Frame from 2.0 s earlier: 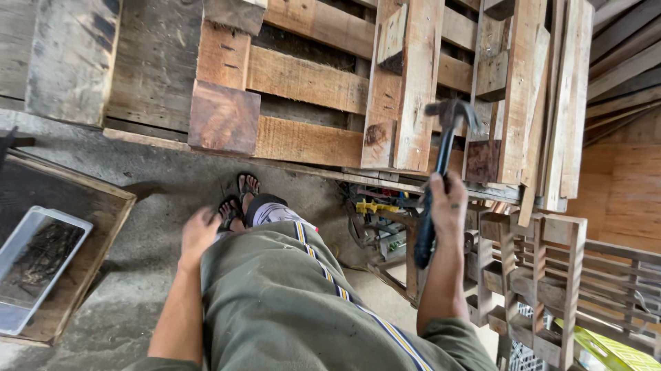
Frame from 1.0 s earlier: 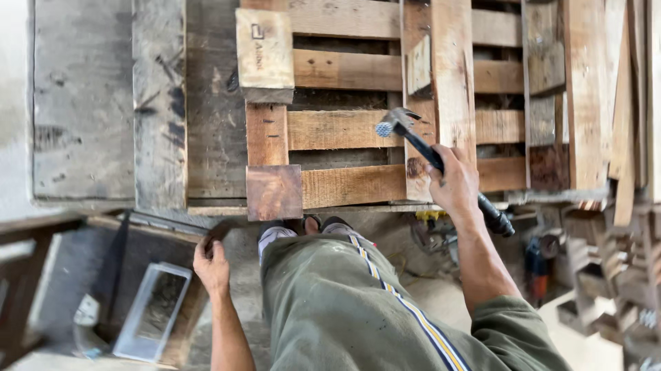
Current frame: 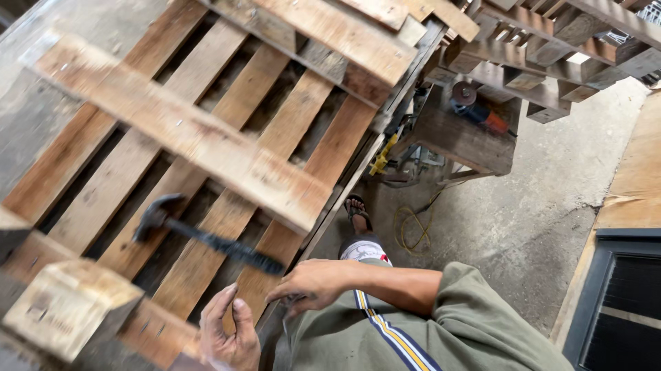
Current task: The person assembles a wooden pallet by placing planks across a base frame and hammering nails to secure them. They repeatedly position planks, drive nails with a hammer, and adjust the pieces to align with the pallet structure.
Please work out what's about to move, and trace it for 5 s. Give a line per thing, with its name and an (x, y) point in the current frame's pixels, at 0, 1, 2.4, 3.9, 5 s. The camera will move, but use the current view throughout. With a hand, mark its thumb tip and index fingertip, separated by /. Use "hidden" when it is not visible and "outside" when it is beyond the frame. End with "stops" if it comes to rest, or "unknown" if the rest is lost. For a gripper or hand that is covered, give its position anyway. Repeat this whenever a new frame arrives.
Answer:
pale yellowish wooden plank: (351, 39) hidden outside (98, 333) (136, 308)
left hand: (237, 299)/(230, 290) (272, 180)/(234, 190) outside outside outside
right hand: (292, 318)/(267, 301) (426, 27)/(440, 22) outside/(187, 362) outside outside

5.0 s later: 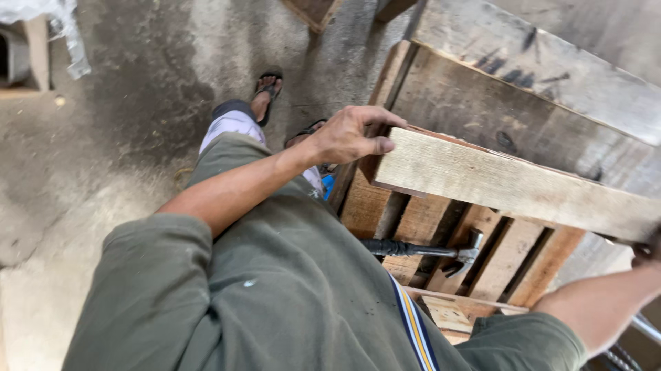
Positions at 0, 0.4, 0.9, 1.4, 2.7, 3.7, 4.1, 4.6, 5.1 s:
pale yellowish wooden plank: (516, 188) (552, 175) (633, 156) (649, 142) (577, 126) (629, 138) (638, 137) (605, 125) (592, 129)
left hand: (394, 149)/(403, 125) (426, 129)/(438, 106) (461, 117)/(479, 95) (448, 145)/(490, 157) (482, 80)/(517, 78) (480, 85)/(519, 79) (483, 88)/(524, 80) (479, 95)/(517, 79) (484, 91)/(518, 69)
right hand: (658, 193)/outside outside (556, 155)/(585, 181) (548, 169)/(564, 172) (540, 143)/(553, 158) (537, 150)/(554, 166) (536, 160)/(552, 174) (549, 157)/(568, 166) (548, 163)/(567, 173)

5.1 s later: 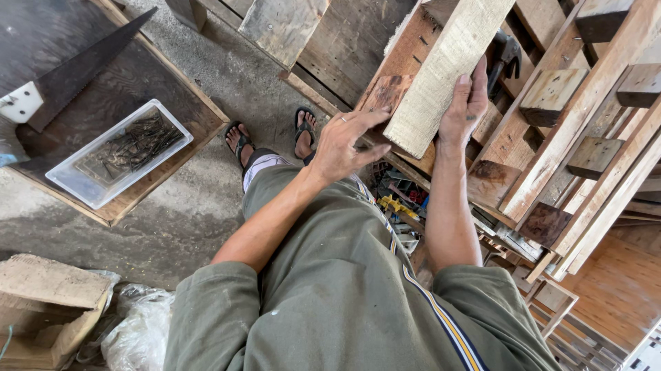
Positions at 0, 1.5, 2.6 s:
pale yellowish wooden plank: (460, 52) (488, 2) (466, 46)
left hand: (387, 147)/(383, 114) (399, 142)/(390, 131) (399, 188)/(387, 180)
right hand: (463, 75)/(481, 55) outside outside

